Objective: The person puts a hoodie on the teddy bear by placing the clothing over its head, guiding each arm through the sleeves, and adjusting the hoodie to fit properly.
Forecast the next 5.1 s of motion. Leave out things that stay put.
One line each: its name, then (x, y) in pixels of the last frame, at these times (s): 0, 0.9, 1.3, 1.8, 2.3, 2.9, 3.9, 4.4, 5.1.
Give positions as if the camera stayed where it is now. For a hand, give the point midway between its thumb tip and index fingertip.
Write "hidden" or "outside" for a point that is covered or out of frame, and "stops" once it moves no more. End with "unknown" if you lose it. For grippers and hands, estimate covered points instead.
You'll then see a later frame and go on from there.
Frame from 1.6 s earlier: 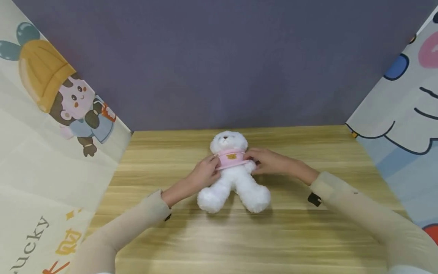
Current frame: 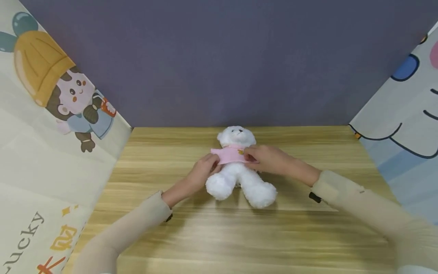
white teddy bear: (237, 166) (237, 175) (237, 175) (245, 159) (244, 159) (242, 161) (239, 158) (246, 158) (236, 160)
small pink hoodie: (232, 155) (223, 161) (223, 163) (235, 148) (234, 150) (234, 151) (233, 150) (246, 152) (247, 149)
left hand: (221, 166) (227, 173) (218, 166) (226, 151) (218, 147) (218, 142) (215, 141) (244, 141) (253, 151)
right hand: (248, 165) (232, 165) (232, 164) (240, 154) (241, 157) (242, 159) (243, 151) (269, 157) (254, 155)

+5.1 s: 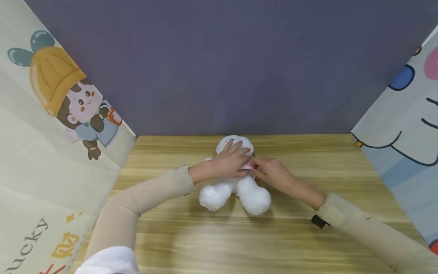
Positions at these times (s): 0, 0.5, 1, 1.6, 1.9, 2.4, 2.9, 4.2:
white teddy bear: (235, 174) (231, 177) (232, 177) (228, 182) stops
small pink hoodie: (247, 164) (242, 167) (243, 166) (239, 174) (241, 180) (245, 180) (244, 179) (237, 175)
left hand: (253, 166) (247, 167) (247, 164) (246, 169) (247, 177) (246, 173) (241, 171) (235, 167)
right hand: (254, 171) (249, 174) (245, 174) (239, 183) (242, 187) (254, 181) (259, 178) (260, 172)

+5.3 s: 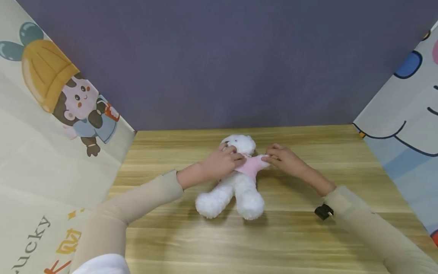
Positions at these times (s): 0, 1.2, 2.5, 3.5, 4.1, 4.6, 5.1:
white teddy bear: (237, 174) (250, 162) (253, 164) (246, 175) (247, 173) (245, 168) (247, 167)
small pink hoodie: (248, 165) (248, 153) (249, 156) (245, 166) (246, 164) (244, 158) (246, 156)
left hand: (245, 165) (240, 171) (234, 161) (223, 164) (228, 162) (234, 168) unknown
right hand: (267, 161) (268, 157) (265, 146) (269, 163) (268, 162) (261, 166) (273, 151)

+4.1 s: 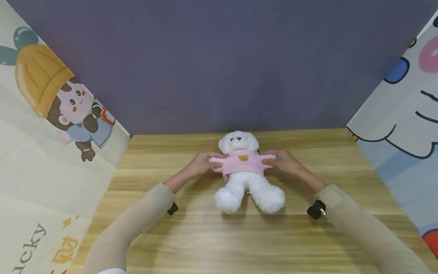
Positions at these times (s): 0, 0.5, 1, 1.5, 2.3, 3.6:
right hand: (264, 160) (257, 164) (268, 149) (261, 154) (261, 149) (265, 161)

